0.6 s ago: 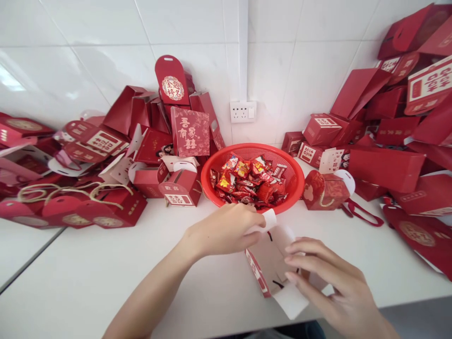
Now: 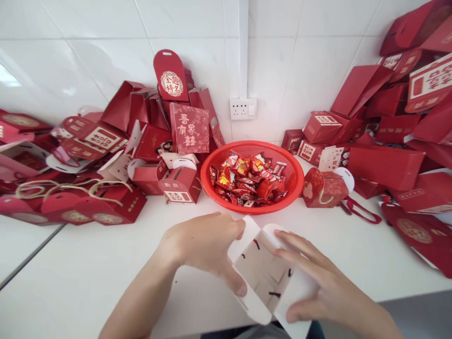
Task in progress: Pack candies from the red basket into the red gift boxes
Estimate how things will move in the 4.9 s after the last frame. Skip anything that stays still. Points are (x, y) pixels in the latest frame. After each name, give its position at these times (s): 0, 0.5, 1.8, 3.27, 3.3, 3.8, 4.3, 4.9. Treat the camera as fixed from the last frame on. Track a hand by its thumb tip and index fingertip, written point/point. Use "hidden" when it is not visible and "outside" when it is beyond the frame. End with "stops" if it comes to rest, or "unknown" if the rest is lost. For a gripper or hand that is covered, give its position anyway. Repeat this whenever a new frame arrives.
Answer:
red gift box with white interior and cord handles: (269, 273) (251, 255) (245, 248) stops
large red and gold candy packets: hidden hidden hidden (258, 184) (258, 184) (259, 180) (252, 174) (250, 180)
left hand: (241, 296)/(238, 246) (229, 243)/(225, 225) (243, 208)/(246, 197) (254, 190)/(241, 196) (254, 191)/(240, 196) (252, 183)/(243, 192) (252, 182)/(254, 179) (246, 172)/(245, 175)
right hand: (285, 320)/(274, 254) (255, 284)/(259, 240) (256, 203)/(247, 179) (256, 177)/(255, 178) (256, 177)/(255, 178) (261, 170)/(259, 171) (255, 184)/(255, 186) (254, 183)/(269, 185)

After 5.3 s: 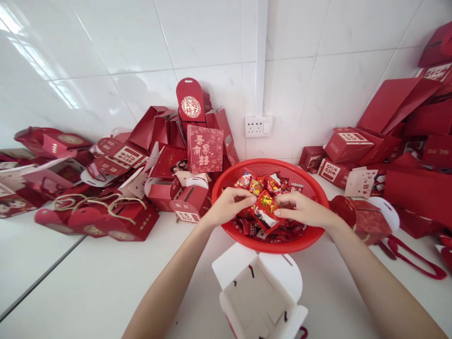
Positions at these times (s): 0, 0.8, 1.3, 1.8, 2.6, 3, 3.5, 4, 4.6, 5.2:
large red and gold candy packets: (266, 209) (264, 202) (270, 193) (270, 202) (303, 177) (310, 176) stops
left hand: (260, 199)/(258, 205) (256, 191)/(251, 199) (258, 195)/(254, 200) (261, 200)/(261, 200) (263, 210)/(268, 205) (286, 214)/(287, 200) (269, 200)/(268, 200) (262, 179)/(268, 173) (264, 171)/(268, 161) (266, 207)/(276, 200)
right hand: (271, 212)/(285, 214) (270, 219)/(265, 210) (274, 208)/(269, 196) (273, 211)/(267, 202) (301, 173)/(303, 170) (308, 172)/(312, 170) (308, 172)/(311, 170) (307, 174)/(312, 170) stops

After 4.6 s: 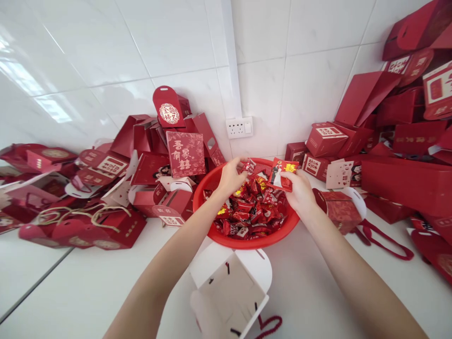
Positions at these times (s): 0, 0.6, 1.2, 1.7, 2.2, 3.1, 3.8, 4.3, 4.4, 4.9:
small red candy with round white label: hidden hidden hidden (266, 183) (262, 172) hidden hidden hidden hidden hidden
red candy with round pink-white emblem: hidden hidden hidden hidden hidden hidden (267, 173) (278, 170) stops
left hand: (245, 172)/(248, 162) (249, 206)/(261, 199) (260, 209)/(259, 200) (261, 184)/(258, 190) (255, 172)/(252, 176) (267, 218)/(271, 214) (267, 171)/(263, 168) (263, 201)/(270, 203) (261, 206)/(272, 209) (281, 218)/(273, 218)

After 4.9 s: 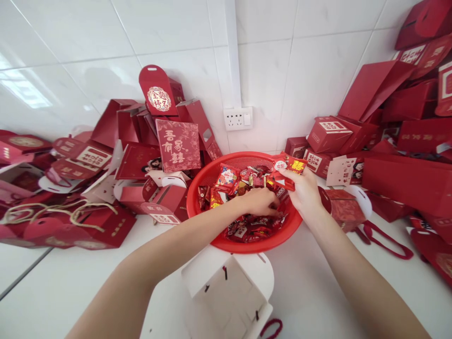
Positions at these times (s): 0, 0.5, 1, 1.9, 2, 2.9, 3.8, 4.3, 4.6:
large red and gold candy packets: (291, 170) (291, 170) (287, 172) (282, 174) (282, 174) (282, 174) (282, 174) (294, 170) (292, 170)
red candy with round pink-white emblem: hidden (267, 162) (268, 164) (272, 172) (272, 172) (270, 171) (268, 171) (280, 164) (278, 165)
left hand: (281, 216)/(272, 217) (267, 161)/(258, 165) (273, 170)/(265, 158) (273, 164)/(267, 168) (273, 164)/(266, 169) (272, 162)/(262, 169) (273, 161)/(262, 169) (265, 204)/(269, 208) (265, 212)/(265, 212)
right hand: (278, 169)/(287, 163) (277, 169)/(286, 163) (274, 171)/(279, 162) (269, 174)/(274, 164) (269, 175)/(274, 164) (268, 174)/(274, 163) (268, 171)/(273, 163) (281, 164)/(288, 162) (279, 165)/(287, 162)

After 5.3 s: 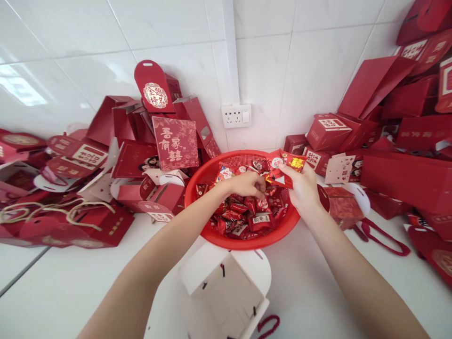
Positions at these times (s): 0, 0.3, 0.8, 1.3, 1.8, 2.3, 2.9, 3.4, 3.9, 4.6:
large red and gold candy packets: (291, 168) (292, 168) (291, 168) (291, 168) (291, 169) (292, 169) (286, 171) (286, 171) (286, 170) (283, 172)
red candy with round pink-white emblem: (277, 162) (277, 162) (277, 163) (276, 164) (277, 163) (277, 163) (273, 165) (273, 165) (272, 166) (267, 169)
dark red candy with gold character: hidden hidden hidden (256, 167) (258, 160) (258, 165) (256, 159) (254, 154) hidden hidden
left hand: (263, 199)/(263, 199) (254, 175)/(253, 177) (244, 172)/(250, 168) (256, 175)/(252, 176) (258, 160)/(247, 163) (249, 163)/(258, 158) (248, 162)/(259, 150) (264, 160)/(262, 154) (252, 160)/(255, 153) (268, 162)/(261, 168)
right hand: (277, 163)/(285, 160) (277, 163)/(284, 159) (277, 163)/(284, 160) (277, 163)/(284, 160) (276, 164)/(283, 159) (277, 163)/(283, 158) (271, 167)/(274, 161) (272, 166)/(275, 159) (272, 168)/(278, 161) (266, 172)/(272, 161)

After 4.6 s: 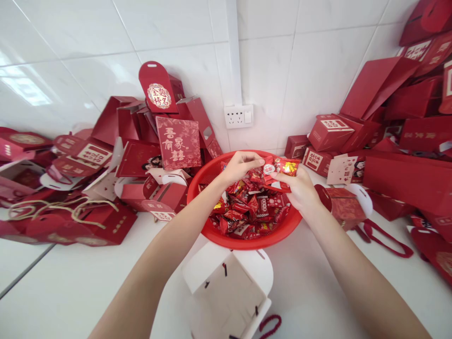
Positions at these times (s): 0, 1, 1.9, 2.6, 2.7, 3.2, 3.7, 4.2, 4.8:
large red and gold candy packets: (285, 172) (293, 169) (293, 169) (269, 177) (263, 184) (261, 241) (253, 247) (273, 235) (252, 235)
red candy with round pink-white emblem: (269, 169) (279, 162) (278, 163) (251, 174) (242, 183) (236, 223) (229, 275) (223, 316) (205, 312)
red candy with rectangular white label: hidden hidden (260, 153) (248, 187) (239, 199) (213, 308) (220, 320) (236, 333) (236, 333)
left hand: (270, 162)/(263, 168) (261, 222)/(270, 220) (256, 154)/(258, 150) (244, 182)/(242, 178) (234, 195)/(232, 190) (214, 301)/(226, 285) (217, 299)/(222, 294) (202, 298)/(204, 321) (215, 289)/(218, 308)
right hand: (268, 172)/(274, 161) (279, 165)/(287, 161) (277, 166)/(284, 160) (256, 184)/(257, 169) (250, 195)/(249, 176) (246, 251)/(233, 246) (240, 259)/(229, 257) (253, 243)/(246, 229) (242, 237)/(241, 231)

